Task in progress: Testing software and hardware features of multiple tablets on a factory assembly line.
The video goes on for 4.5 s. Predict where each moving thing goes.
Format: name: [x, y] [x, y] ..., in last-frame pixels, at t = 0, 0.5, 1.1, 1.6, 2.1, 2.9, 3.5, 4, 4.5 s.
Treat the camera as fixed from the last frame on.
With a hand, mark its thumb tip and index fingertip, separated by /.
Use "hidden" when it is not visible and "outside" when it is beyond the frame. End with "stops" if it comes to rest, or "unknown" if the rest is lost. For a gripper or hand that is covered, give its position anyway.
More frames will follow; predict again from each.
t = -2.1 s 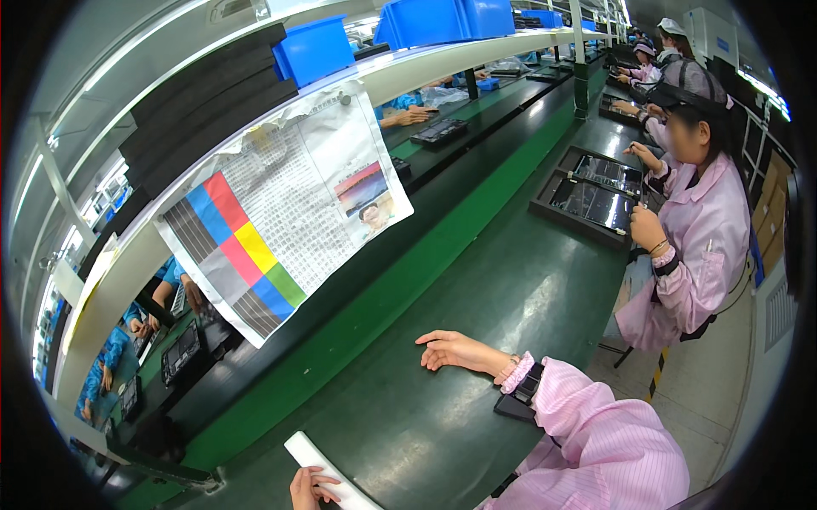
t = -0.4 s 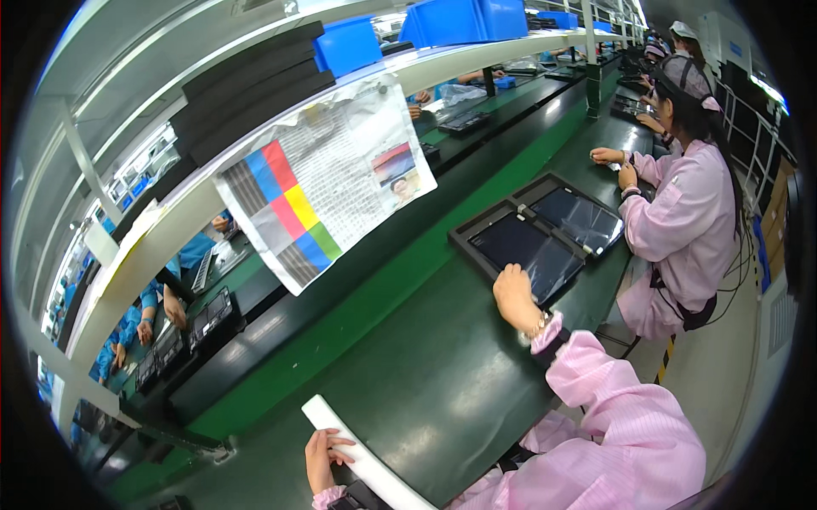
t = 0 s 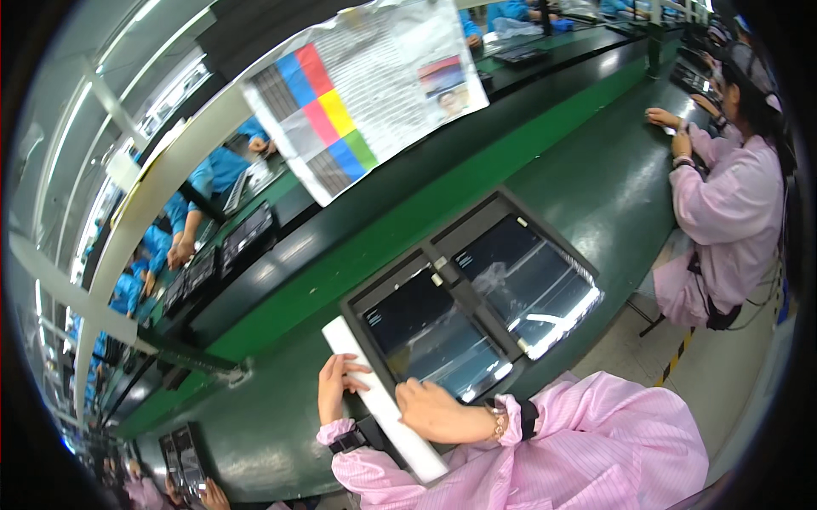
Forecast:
black foam tray: [466, 303] [448, 319] stops
black tablet: [525, 283] [505, 299] [505, 299] [505, 299] [508, 298] [513, 296] [515, 291] [488, 274] [420, 320]
black tablet: [431, 334] [415, 364] stops
white foam strip: [380, 402] [365, 414] [365, 408] [362, 413] [360, 422] [360, 422] [360, 422] [345, 414] [337, 403]
left hand: [338, 362]/[353, 364] [340, 382]/[350, 380] [363, 401]/[355, 388] [370, 414]/[362, 396] [376, 392]/[357, 367] [464, 336]/[453, 311] [382, 422]/[350, 399] [363, 435]/[355, 411] [404, 422]/[376, 402]
right hand: [409, 421]/[411, 405] [511, 333]/[506, 315] [538, 257]/[535, 249] [524, 243]/[525, 245] [527, 239]/[527, 249] [529, 246]/[520, 248] [544, 246]/[532, 244] [549, 253]/[535, 238] [523, 272]/[499, 250]

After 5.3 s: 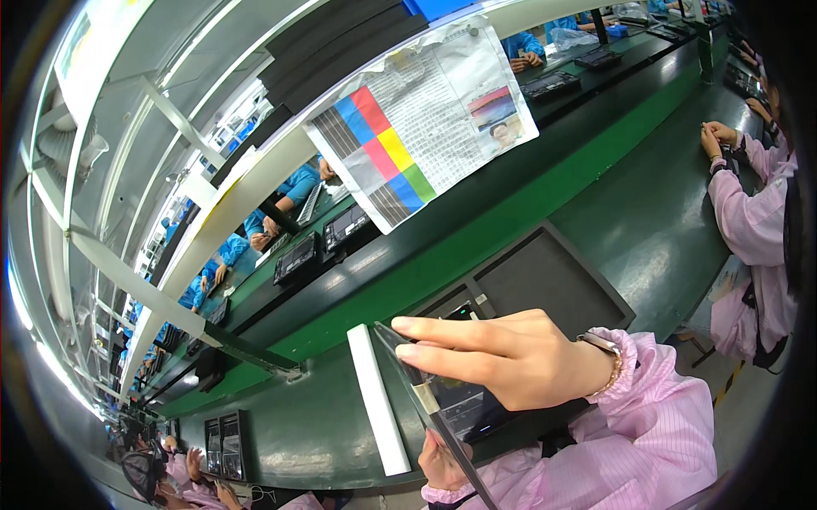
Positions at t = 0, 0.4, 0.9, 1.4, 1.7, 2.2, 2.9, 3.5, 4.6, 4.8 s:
black tablet: [434, 414] [397, 426] [364, 438] [388, 429] [394, 435] [405, 419] [394, 344] [446, 302] [427, 285] [443, 262]
left hand: [428, 437]/[436, 432] [434, 444]/[444, 435] [391, 445]/[401, 447] [424, 437]/[440, 444] [422, 437]/[438, 444] [412, 435]/[429, 438] [355, 409]/[376, 405] [396, 384]/[414, 386] [392, 379]/[400, 364] [401, 353]/[406, 336]
right hand: [463, 367]/[417, 350] [429, 379]/[402, 351] [326, 360]/[294, 327] [338, 363]/[326, 353] [360, 361]/[350, 353] [382, 353]/[378, 346] [457, 297]/[436, 261] [506, 233]/[490, 222] [511, 220]/[478, 207] [527, 195]/[496, 183]

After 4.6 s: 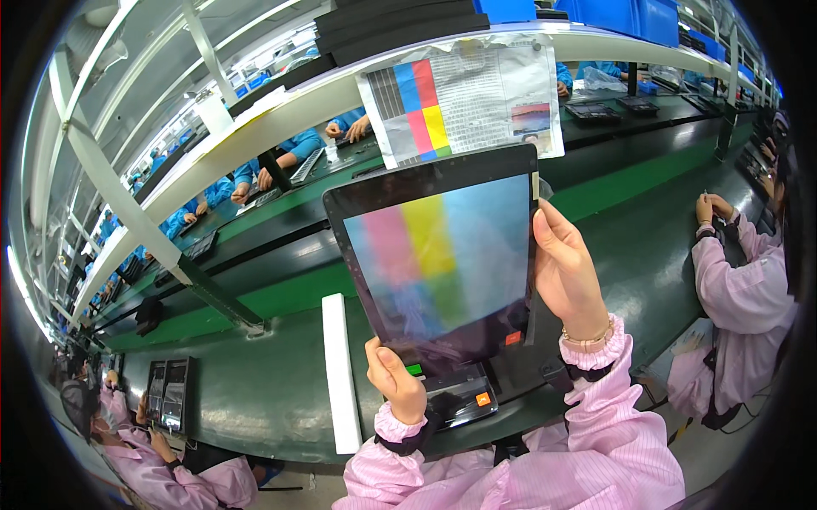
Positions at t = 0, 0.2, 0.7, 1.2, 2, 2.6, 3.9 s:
black tablet: [440, 261] [463, 243] [470, 207] [463, 206] [452, 192] [461, 222] [476, 237]
left hand: [382, 349]/[390, 336] [395, 325]/[401, 310] [418, 281]/[432, 261] [449, 299]/[430, 256] [438, 276]/[422, 238] [430, 275]/[429, 254] [449, 358]/[453, 350]
right hand: [544, 217]/[514, 199] [560, 200]/[533, 182] [539, 154]/[515, 146] [530, 151]/[508, 144] [508, 136]/[487, 132] [517, 167]/[499, 163] [572, 184]/[543, 171]

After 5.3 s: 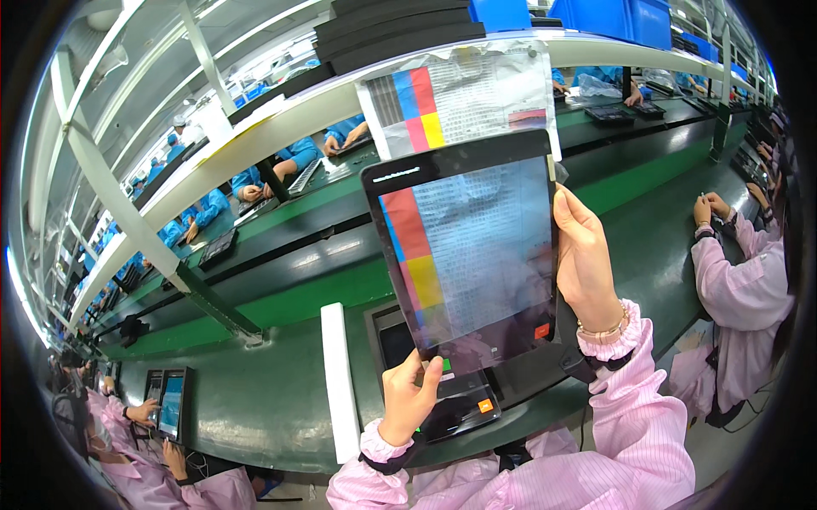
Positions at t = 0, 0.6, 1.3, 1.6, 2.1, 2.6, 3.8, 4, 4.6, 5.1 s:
black tablet: [468, 255] [463, 289] [509, 339] [538, 339] [530, 316] [521, 308] stops
black tablet: [447, 393] [447, 393] [447, 393] [447, 393] [447, 393] [447, 393] [447, 393] [447, 393] [466, 331] [458, 326]
white foam strip: [340, 385] [340, 385] [340, 385] [340, 385] [340, 385] [340, 385] [569, 287] [559, 281] [572, 288] [572, 288]
left hand: [438, 361]/[437, 357] [409, 308]/[426, 296] [430, 324]/[460, 323] [468, 319]/[498, 320] [475, 300]/[498, 301] [369, 367]/[365, 346] [385, 460]/[381, 460] [389, 458]/[389, 455] [379, 428]/[403, 428] [375, 420]/[395, 414]
right hand: [563, 195]/[533, 182] [558, 238]/[534, 222] [582, 208]/[532, 207] [583, 273]/[544, 288] [610, 279]/[581, 290] [611, 295]/[591, 293] [605, 332]/[605, 313] [586, 342]/[588, 320] [532, 394]/[529, 369] [541, 386]/[539, 359]

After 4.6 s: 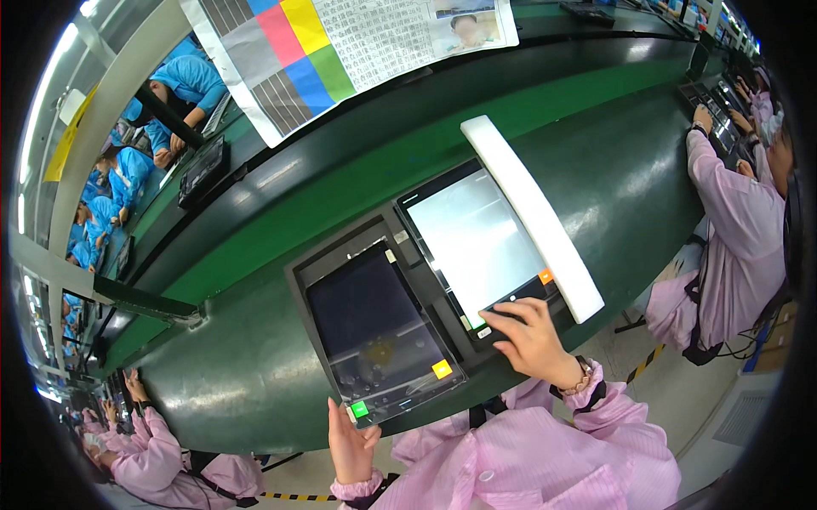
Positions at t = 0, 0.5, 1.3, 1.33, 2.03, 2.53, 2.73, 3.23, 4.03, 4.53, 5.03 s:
black tablet: [382, 334] [367, 340] [358, 380] [358, 380] [339, 394] [347, 396] [350, 385] [325, 294] [338, 151] [342, 122] [339, 122]
left hand: [328, 405]/[355, 399] [320, 400]/[340, 388] [312, 426]/[328, 404] [312, 425]/[328, 403] [315, 411]/[329, 391] [313, 410]/[329, 393] [317, 406]/[329, 389] [297, 399]/[303, 351] [304, 301]/[325, 245] [346, 269]/[321, 203] [342, 267]/[314, 202]
right hand: [496, 349]/[489, 322] [506, 343]/[502, 312] [411, 243]/[389, 210] [411, 246]/[389, 216] [401, 307]/[386, 305] [423, 324]/[429, 332] [431, 318]/[429, 321] [496, 178]/[439, 174] [480, 22]/[449, 45] [444, 9]/[420, 28] [444, 9]/[420, 28]

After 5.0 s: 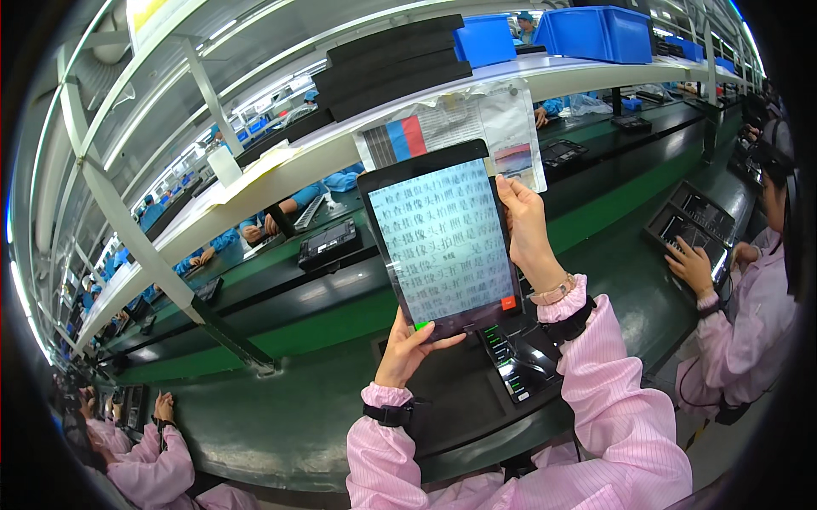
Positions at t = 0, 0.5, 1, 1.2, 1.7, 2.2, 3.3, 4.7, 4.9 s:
black tablet: [440, 242] [451, 261] [461, 330] [453, 344] [462, 317] [460, 297] [458, 300] [432, 396] [440, 397]
left hand: [434, 329]/[418, 290] [442, 348]/[427, 308] [417, 351]/[428, 349] [411, 350]/[424, 347] [447, 414]/[441, 388] [447, 413]/[447, 403] [435, 410]/[439, 398] [385, 441]/[409, 437] [394, 430]/[418, 432]
right hand: [501, 181]/[489, 192] [506, 199]/[495, 208] [523, 275]/[516, 277] [516, 288]/[509, 293] [537, 260]/[525, 270] [546, 243]/[533, 252] [541, 243]/[529, 253] [494, 377]/[483, 352] [576, 344]/[577, 317]

